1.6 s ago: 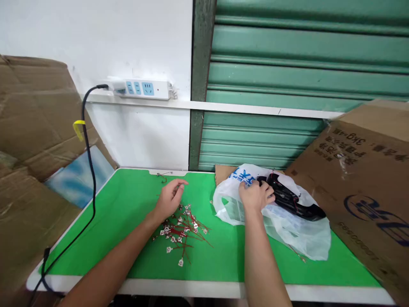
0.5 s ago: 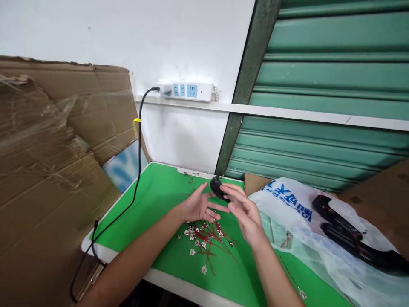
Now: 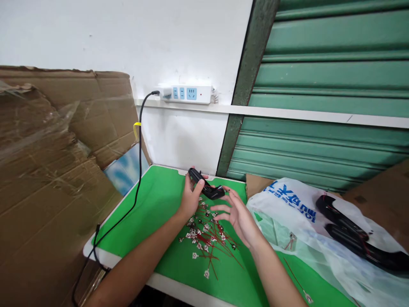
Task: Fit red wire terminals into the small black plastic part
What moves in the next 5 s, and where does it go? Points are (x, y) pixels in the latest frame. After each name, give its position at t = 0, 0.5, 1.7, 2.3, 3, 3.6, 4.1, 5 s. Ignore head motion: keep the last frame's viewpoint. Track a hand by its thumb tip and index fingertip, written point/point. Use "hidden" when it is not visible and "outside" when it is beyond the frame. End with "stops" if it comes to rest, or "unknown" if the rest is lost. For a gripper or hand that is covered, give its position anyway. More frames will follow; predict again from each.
small black plastic part: (206, 186) (231, 196) (222, 209) (220, 201) (222, 206) (217, 201) stops
left hand: (204, 179)/(195, 169) (217, 193)/(222, 187) (213, 188)/(227, 205) (222, 199)/(224, 189) (224, 208)/(228, 194) (218, 199)/(219, 191) (217, 200)/(221, 188) (216, 203)/(222, 188)
right hand: (229, 191)/(221, 186) (242, 187)/(239, 191) (231, 195)/(230, 201) (227, 194)/(231, 198) (226, 194)/(232, 197) (223, 199)/(216, 194) (223, 203)/(220, 188) (223, 203)/(222, 192)

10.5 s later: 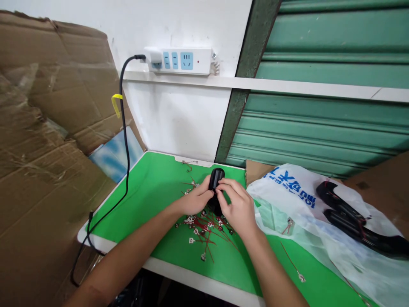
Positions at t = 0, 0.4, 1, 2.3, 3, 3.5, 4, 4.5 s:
small black plastic part: (216, 189) (214, 190) (218, 195) (216, 194) (192, 166) (197, 171) (206, 184) (207, 188)
left hand: (214, 191)/(223, 176) (212, 191)/(220, 174) (216, 193)/(225, 177) (216, 191)/(222, 179) (193, 166)/(192, 157) (196, 167)/(199, 161) (207, 174)/(212, 170) (212, 175)/(215, 173)
right hand: (220, 191)/(215, 190) (223, 189)/(226, 171) (219, 196)/(221, 170) (218, 195)/(226, 168) (221, 202)/(212, 197) (210, 207)/(210, 210) (225, 185)/(224, 186) (229, 183)/(226, 184)

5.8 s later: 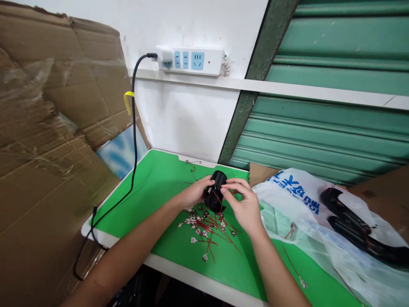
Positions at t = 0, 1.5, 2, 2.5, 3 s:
red wire with metal terminal: (217, 191) (216, 191) (217, 195) (221, 205) (219, 203)
left hand: (218, 182)/(222, 181) (214, 188)/(218, 182) (218, 189)/(219, 177) (222, 196)/(226, 181) (222, 194)/(225, 181)
right hand: (223, 189)/(221, 188) (222, 187)/(220, 186) (221, 191)/(217, 188) (220, 198)/(222, 182) (220, 196)/(223, 181)

